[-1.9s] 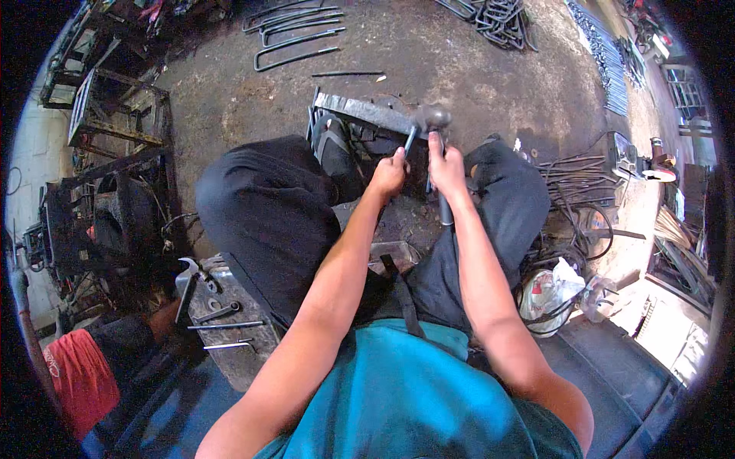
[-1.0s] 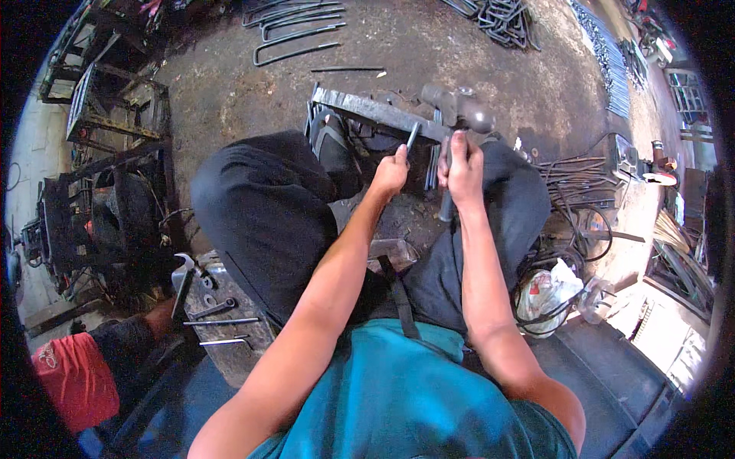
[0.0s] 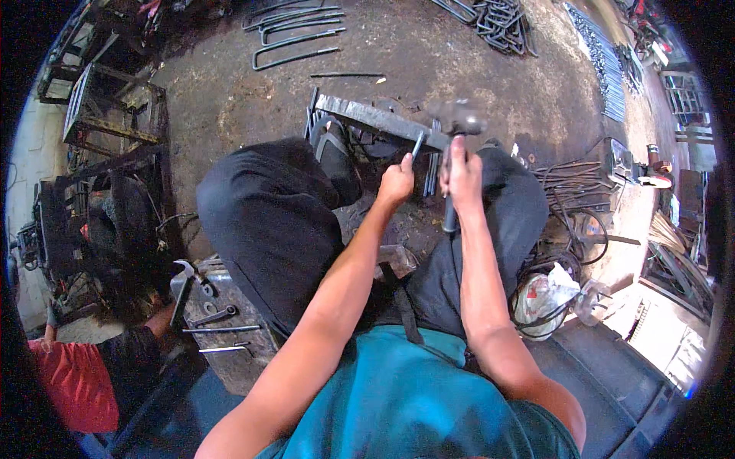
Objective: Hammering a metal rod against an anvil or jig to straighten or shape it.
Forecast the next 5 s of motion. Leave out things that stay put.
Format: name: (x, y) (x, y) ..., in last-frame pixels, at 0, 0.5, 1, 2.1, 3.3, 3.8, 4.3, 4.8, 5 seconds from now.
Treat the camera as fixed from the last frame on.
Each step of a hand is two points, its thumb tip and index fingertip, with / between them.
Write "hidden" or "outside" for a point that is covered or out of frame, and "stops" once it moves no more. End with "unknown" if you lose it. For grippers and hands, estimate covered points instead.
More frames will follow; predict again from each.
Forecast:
ball-peen hammer with steel handle: (455, 156) (450, 159) (450, 161) (443, 163) (448, 160) (444, 150) (451, 146) (470, 154) (442, 159)
straight dark steel rod: (408, 166) (405, 167) (404, 165) (327, 147) (371, 164) (367, 161) (368, 164) (370, 169) (366, 172)
left hand: (408, 154)/(406, 180) (409, 154)/(404, 174) (406, 150)/(401, 173) (320, 103)/(340, 121) (391, 158)/(375, 167) (388, 153)/(374, 165) (389, 156)/(374, 167) (389, 149)/(378, 174) (391, 151)/(381, 176)
right hand: (457, 140)/(446, 166) (454, 143)/(444, 169) (449, 142)/(441, 170) (440, 136)/(438, 164) (428, 159)/(440, 164) (420, 156)/(433, 160) (426, 161)/(439, 163) (444, 167)/(455, 170) (421, 165)/(432, 166)

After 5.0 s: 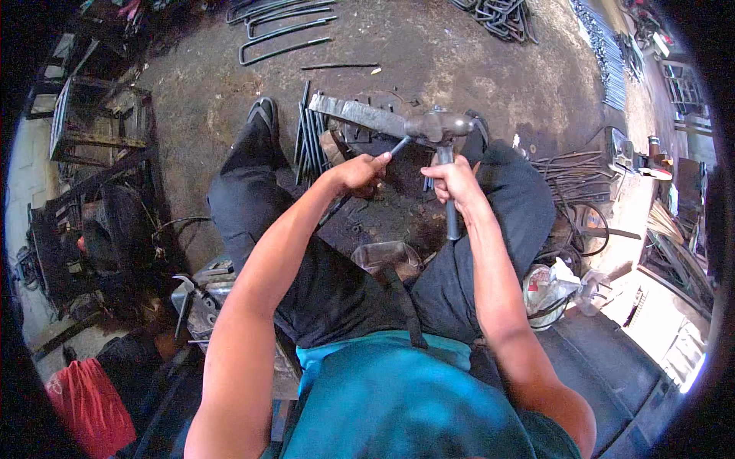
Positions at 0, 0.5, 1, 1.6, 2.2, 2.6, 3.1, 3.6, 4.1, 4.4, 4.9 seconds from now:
ball-peen hammer with steel handle: (447, 163) (445, 168) (459, 147) (544, 104) (479, 142) (455, 152) (517, 101) (454, 173) (437, 168) (424, 165) (423, 163)
straight dark steel rod: (365, 174) (369, 168) (367, 163) (364, 164) (365, 162) (366, 163) (367, 164) (362, 165) (382, 159) (422, 185) (445, 199)
left hand: (391, 152)/(381, 177) (390, 153)/(371, 177) (388, 152)/(368, 167) (387, 162)/(373, 163) (383, 167)/(370, 162) (371, 171)/(366, 166) (391, 149)/(379, 161) (385, 154)/(374, 163) (392, 132)/(404, 155) (446, 144)/(446, 167) (486, 155)/(471, 173)
right hand: (424, 170)/(436, 170) (433, 177)/(442, 172) (435, 171)/(443, 162) (483, 119)/(496, 127) (453, 146)/(469, 148) (432, 147)/(443, 148) (477, 111)/(496, 114) (431, 173)/(446, 179) (422, 159)/(427, 162) (432, 142)/(421, 155) (427, 140)/(428, 151)

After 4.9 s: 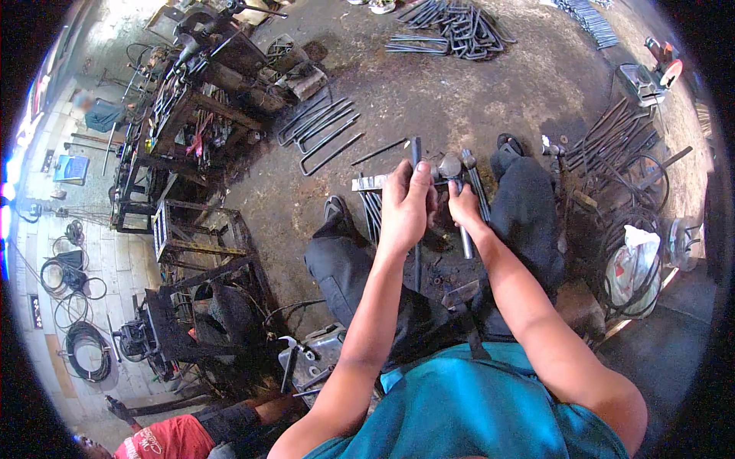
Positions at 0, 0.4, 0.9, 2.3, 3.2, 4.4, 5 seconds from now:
straight dark steel rod: (417, 204) (424, 210) (431, 220) (379, 193) (384, 189) (376, 217) (367, 206)
left hand: (424, 163)/(430, 180) (412, 154)/(426, 182) (395, 151)/(415, 197) (310, 218)/(324, 212) (319, 224)/(333, 213) (239, 244)/(255, 257) (238, 243)/(257, 249)

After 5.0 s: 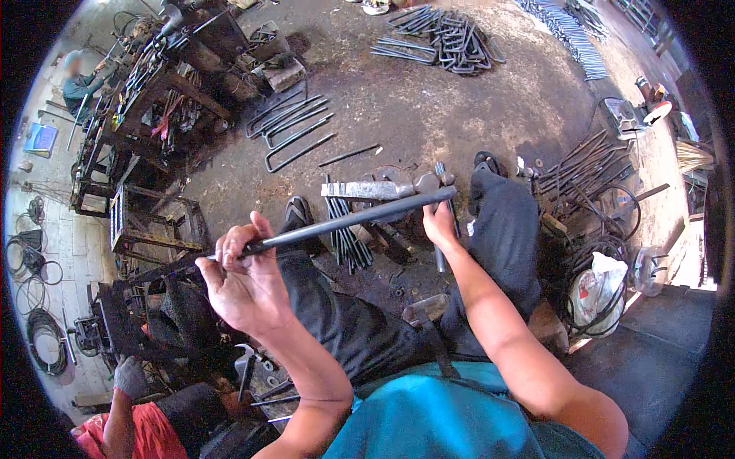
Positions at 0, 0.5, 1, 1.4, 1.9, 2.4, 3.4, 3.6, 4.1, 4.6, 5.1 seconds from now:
ball-peen hammer with steel handle: (433, 213) (435, 211) (434, 210) (434, 215) (435, 216) (437, 221) (439, 225) (440, 225) (446, 227) (445, 180) (447, 173)
straight dark steel rod: (347, 221) (380, 240) (392, 259) (375, 291) (352, 245) (350, 195) (389, 223) (370, 212) (369, 202) (364, 215) (363, 221)
left hand: (198, 253)/(221, 263) (316, 192)/(368, 219) (375, 209)/(401, 226) (378, 236)/(378, 252) (346, 212)/(340, 213) (317, 240)/(324, 235) (382, 247)/(377, 248) (355, 229)/(350, 223) (345, 217)/(346, 208) (350, 228)/(352, 220) (353, 233)/(355, 230)
right hand: (423, 199)/(434, 206) (426, 198)/(434, 207) (425, 197)/(433, 205) (423, 203)/(428, 210) (426, 209)/(425, 214) (429, 219)/(428, 224) (439, 219)/(429, 223) (439, 220)/(430, 226) (439, 228)/(444, 231) (428, 194)/(438, 188) (435, 188)/(443, 185)

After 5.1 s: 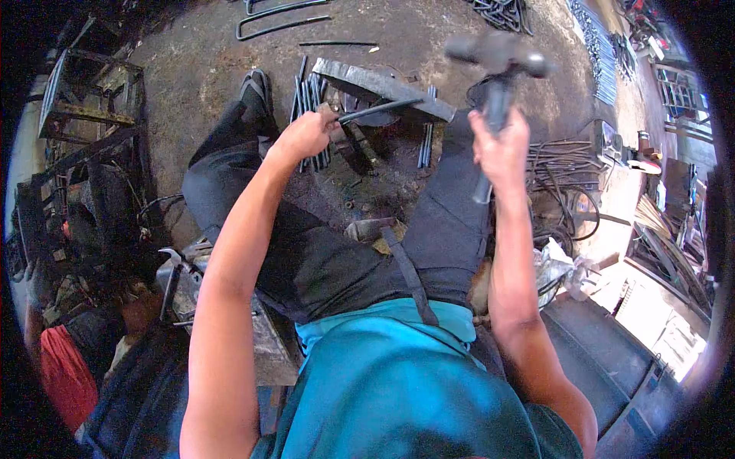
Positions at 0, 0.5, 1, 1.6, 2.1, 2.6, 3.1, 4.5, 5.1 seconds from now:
ball-peen hammer with steel handle: (495, 106) (467, 129) (488, 100) (609, 51) (520, 78) (443, 109) (647, 72) (620, 39) (466, 121)
straight dark steel rod: (350, 116) (359, 120) (359, 125) (356, 119) (358, 117) (352, 128) (354, 126) (355, 129) (332, 135)
left hand: (334, 127)/(335, 123) (342, 127)/(341, 128) (345, 127)/(344, 142) (344, 124)/(341, 145) (350, 128)/(335, 142) (340, 162)/(324, 152) (347, 157)/(326, 151) (345, 152)/(329, 148) (331, 159)/(312, 155)
right hand: (475, 113)/(484, 114) (461, 133)/(465, 127) (468, 101)/(477, 96) (535, 45)/(548, 53) (502, 92)/(510, 87) (451, 118)/(453, 109) (588, 42)/(596, 53) (578, 27)/(587, 32) (460, 131)/(463, 127)

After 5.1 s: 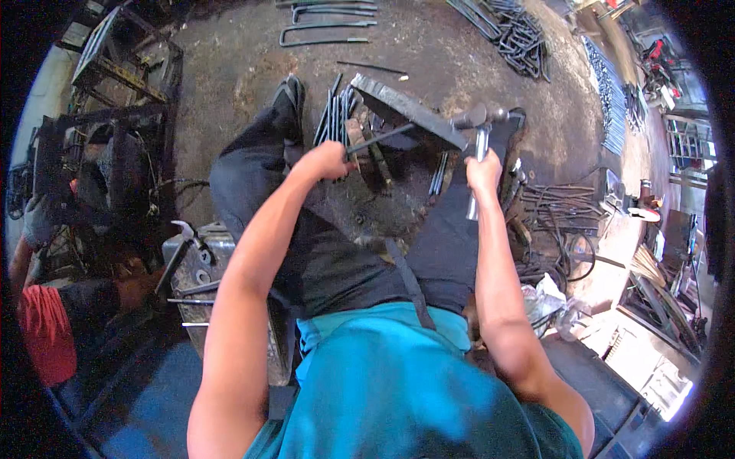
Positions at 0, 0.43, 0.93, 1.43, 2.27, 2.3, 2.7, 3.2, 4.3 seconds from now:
ball-peen hammer with steel handle: (480, 151) (453, 170) (444, 164) (458, 157) (449, 146) (448, 145) (454, 143) (481, 134) (475, 138)
straight dark steel rod: (358, 147) (386, 122) (388, 124) (387, 127) (382, 142) (382, 142) (383, 141) (391, 142) (385, 154)
left hand: (354, 169)/(337, 163) (369, 128)/(352, 151) (372, 130)/(357, 157) (376, 136)/(354, 156) (375, 148)/(358, 159) (374, 148)/(357, 159) (377, 145)/(355, 157) (391, 149)/(369, 157) (388, 157)/(369, 170)
right hand: (473, 160)/(477, 157) (443, 166)/(446, 175) (449, 155)/(438, 164) (466, 168)/(451, 166) (436, 156)/(440, 162) (435, 156)/(440, 161) (432, 155)/(438, 160) (452, 155)/(465, 160) (439, 162)/(452, 162)

